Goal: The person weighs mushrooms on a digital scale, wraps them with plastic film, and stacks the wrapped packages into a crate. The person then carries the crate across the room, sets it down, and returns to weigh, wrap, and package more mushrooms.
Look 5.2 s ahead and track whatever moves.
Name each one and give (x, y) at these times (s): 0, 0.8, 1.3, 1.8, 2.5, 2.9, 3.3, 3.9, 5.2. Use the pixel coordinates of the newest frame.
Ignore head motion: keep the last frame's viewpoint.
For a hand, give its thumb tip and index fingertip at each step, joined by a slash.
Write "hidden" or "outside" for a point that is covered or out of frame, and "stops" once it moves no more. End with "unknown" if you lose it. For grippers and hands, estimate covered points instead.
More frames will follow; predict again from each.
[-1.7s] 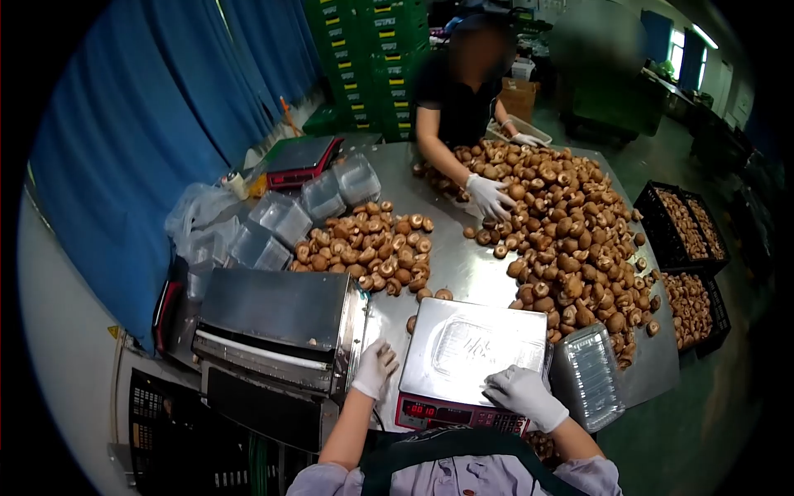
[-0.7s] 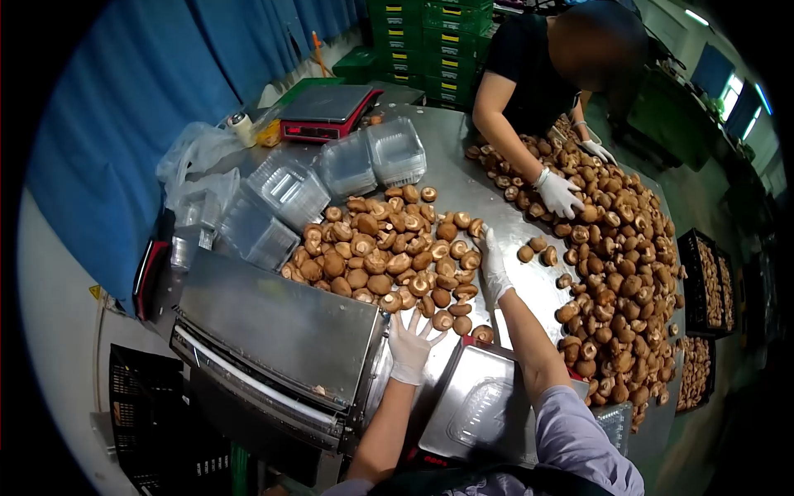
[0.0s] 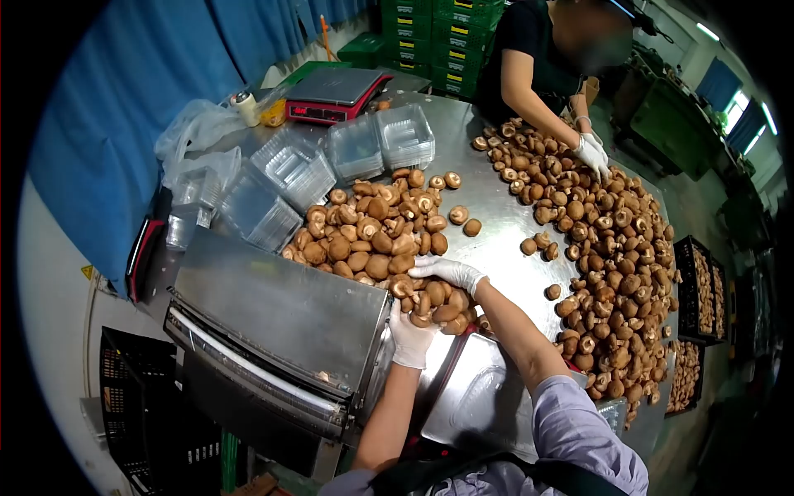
handful of brown mushrooms: (432, 301) (434, 314) (457, 292) (522, 404) (510, 432) (510, 417) (502, 417) stops
round brown mushroom: hidden hidden hidden hidden hidden (499, 394) (477, 398) (479, 396) hidden
round brown mushroom: hidden hidden hidden hidden (605, 442) (605, 442) (602, 429) (598, 423) hidden
left hand: (394, 297)/(413, 285) (401, 297)/(426, 295) (441, 271)/(461, 265) (524, 388)/(521, 373) (499, 425)/(508, 401) (512, 429)/(512, 394) (478, 413)/(477, 385) (482, 408)/(481, 379) (419, 374)/(422, 347)
right hand: (410, 269)/(407, 269) (423, 291)/(424, 281) (469, 268)/(465, 254) (536, 398)/(548, 381) (537, 456)/(551, 437) (523, 420)/(546, 394) (573, 410)/(590, 389) (577, 401)/(585, 384) (557, 438)/(562, 432)

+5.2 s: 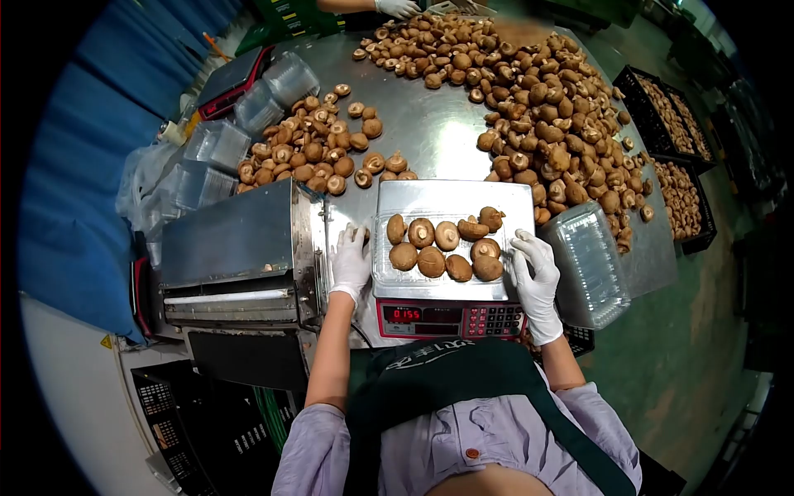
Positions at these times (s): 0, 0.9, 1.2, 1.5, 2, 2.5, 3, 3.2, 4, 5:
clear plastic tray: (447, 248) (447, 248) (447, 248) (447, 248) (447, 248) (447, 248) (447, 248) (442, 251) (253, 247) (205, 250)
handful of brown mushrooms: (445, 247) (445, 247) (445, 247) (445, 247) (448, 252) (445, 251) (445, 251) (441, 250) (248, 250) (207, 249)
round brown mushroom: hidden (351, 237) (388, 260) (383, 263) (389, 263) (395, 264) (393, 262) (392, 261) (218, 266) hidden
left hand: (366, 250)/(357, 225) (357, 237)/(343, 219) (396, 264)/(376, 234) (363, 251)/(349, 227) (431, 269)/(423, 226) (402, 252)/(390, 213) (361, 234)/(354, 220) (375, 238)/(368, 226) (211, 244)/(214, 232) (219, 269)/(219, 250)
right hand: (516, 254)/(516, 243) (501, 227)/(501, 204) (502, 229)/(500, 218) (505, 230)/(502, 213) (482, 250)/(486, 223) (494, 244)/(497, 219) (530, 246)/(528, 237) (510, 248)/(510, 250) (294, 238)/(304, 244) (237, 268)/(231, 248)

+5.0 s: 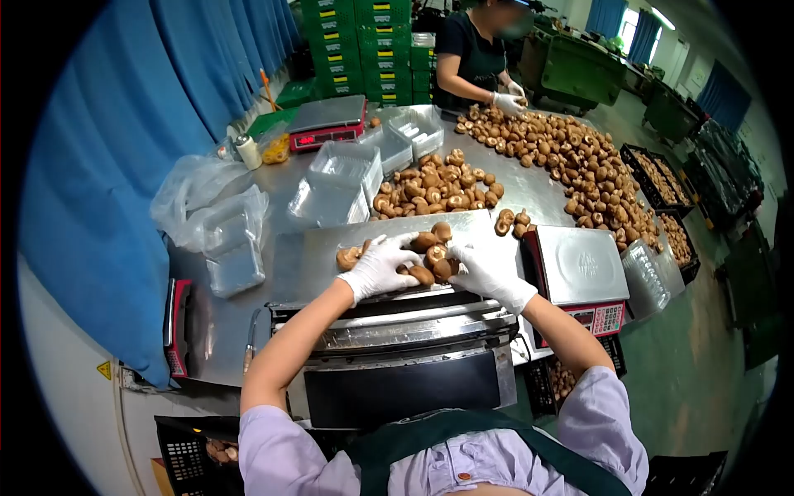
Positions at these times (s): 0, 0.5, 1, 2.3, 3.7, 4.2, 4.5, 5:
handful of brown mushrooms: (407, 258) (394, 262) (395, 260) (394, 257) (399, 259) (391, 262) (390, 260) (385, 265)
left hand: (414, 283)/(415, 262) (400, 283)/(390, 264) (398, 288)/(401, 267) (402, 291)/(413, 256) (397, 281)/(408, 254) (399, 276)/(384, 271) (395, 261)/(387, 256) (344, 266)/(342, 251)
right hand: (452, 278)/(452, 256) (435, 285)/(444, 267) (438, 279)/(440, 264) (612, 267)/(614, 263) (451, 271)/(436, 255) (436, 285)/(426, 270) (444, 279)/(435, 256) (438, 275)/(434, 264)

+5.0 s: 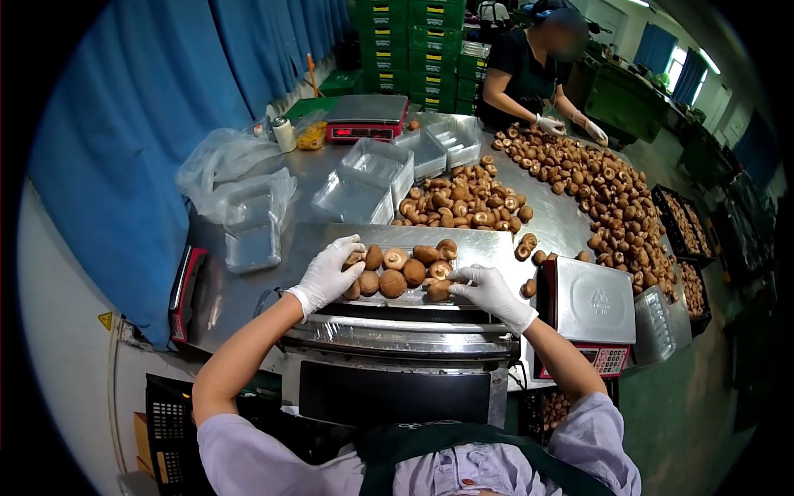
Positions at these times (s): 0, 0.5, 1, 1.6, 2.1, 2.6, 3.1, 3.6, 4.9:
clear plastic tray: (399, 273) (399, 273) (399, 273) (399, 273) (393, 273) (396, 274) (403, 401) hidden (413, 461)
handful of brown mushrooms: (399, 272) (396, 271) (396, 271) (396, 271) (395, 272) (399, 275) (406, 402) hidden (406, 472)
sheet of clear plastic film: hidden hidden (399, 329) (398, 254) (397, 270) (397, 275) (405, 399) hidden (410, 462)
left hand: (359, 266)/(360, 251) (334, 289)/(338, 273) (318, 330)/(319, 324) (322, 223)/(319, 202) (333, 255)/(341, 262) (335, 259)/(337, 277) (341, 399)/(344, 417) unknown
right hand: (450, 291)/(448, 279) (467, 292)/(469, 280) (488, 339)/(480, 328) (475, 219)/(472, 196) (462, 257)/(463, 269) (457, 272)/(461, 280) (460, 401)/(465, 398) unknown

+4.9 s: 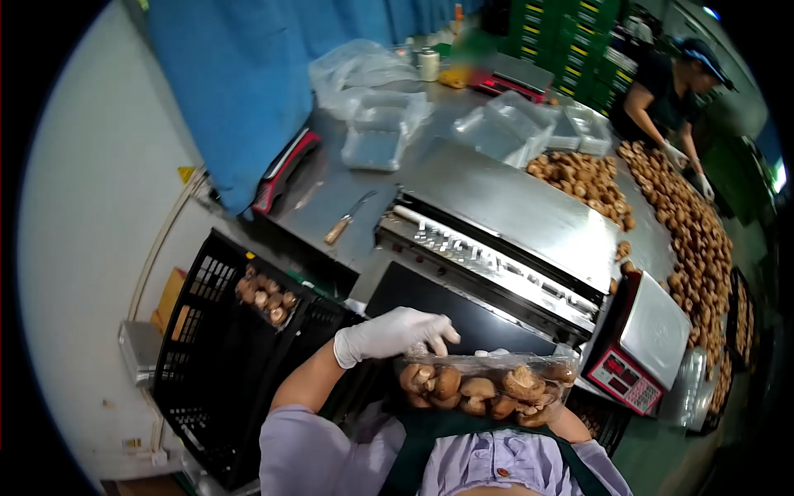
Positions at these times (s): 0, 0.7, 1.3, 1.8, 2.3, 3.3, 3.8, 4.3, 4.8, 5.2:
clear plastic tray: (484, 386) (227, 326) (256, 332) hidden hidden hidden hidden hidden hidden hidden
handful of brown mushrooms: (484, 388) (227, 326) (256, 332) hidden hidden hidden hidden hidden hidden hidden
sheet of clear plastic film: (484, 383) (227, 326) (256, 332) hidden hidden hidden hidden hidden hidden hidden
clear plastic tray: hidden hidden hidden hidden (677, 385) (641, 346) (663, 338) (654, 336) (650, 335) (649, 332)
small brown mushroom: (590, 313) (590, 313) (590, 313) (590, 313) (590, 313) (590, 312) (595, 299) (593, 298) (594, 299) (587, 292)
left hand: (449, 348)/(456, 342) (206, 339)/(224, 338) (237, 338)/(242, 343) (277, 205)/(274, 196) (522, 251)/(530, 250) (590, 321)/(587, 298) (600, 302)/(591, 286) (599, 300)/(588, 286) (601, 301)/(590, 292) (584, 283)/(581, 286)
right hand: (518, 373)/(475, 381) (451, 335)/(447, 340) (451, 340)/(447, 342) (567, 336)/(569, 327) (681, 382)/(685, 382) (677, 358)/(681, 358) (710, 342)/(715, 339) (694, 378)/(697, 379) (660, 340)/(667, 320) (662, 358)/(659, 338)

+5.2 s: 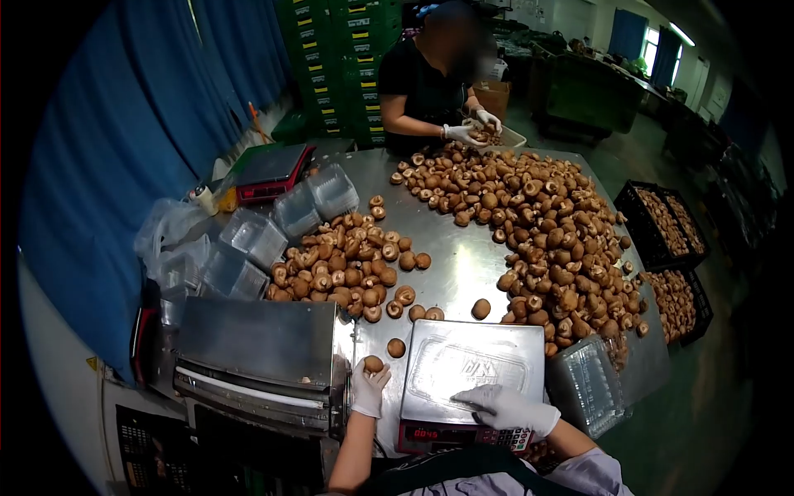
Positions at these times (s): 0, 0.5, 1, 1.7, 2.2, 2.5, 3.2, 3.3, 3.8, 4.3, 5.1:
clear plastic tray: (478, 370) (463, 384) stops
handful of brown mushrooms: (372, 295) (372, 295) (377, 299) (386, 303) (401, 299) (459, 348) (467, 392) (466, 390) (465, 391) (465, 391) (457, 391)
small brown mushroom: (373, 365) (365, 327) (364, 324) hidden hidden hidden hidden hidden hidden hidden hidden
left hand: (360, 359)/(370, 359) (352, 330)/(360, 318) (351, 330)/(357, 317) (355, 303)/(376, 301) (392, 304)/(385, 292) (455, 355)/(446, 334) (452, 389)/(432, 358) (447, 388)/(428, 356) (396, 365)/(387, 347) (457, 351)/(460, 334) (412, 371)/(402, 348)
right hand: (478, 411)/(457, 394) (441, 243)/(444, 247) (387, 244)/(379, 245) (367, 287)/(363, 271) (401, 297)/(405, 255) (461, 360)/(478, 319) (498, 396)/(507, 375) (502, 398)/(513, 374) (490, 448)/(503, 435) (503, 447)/(503, 438) (496, 365)/(495, 346)

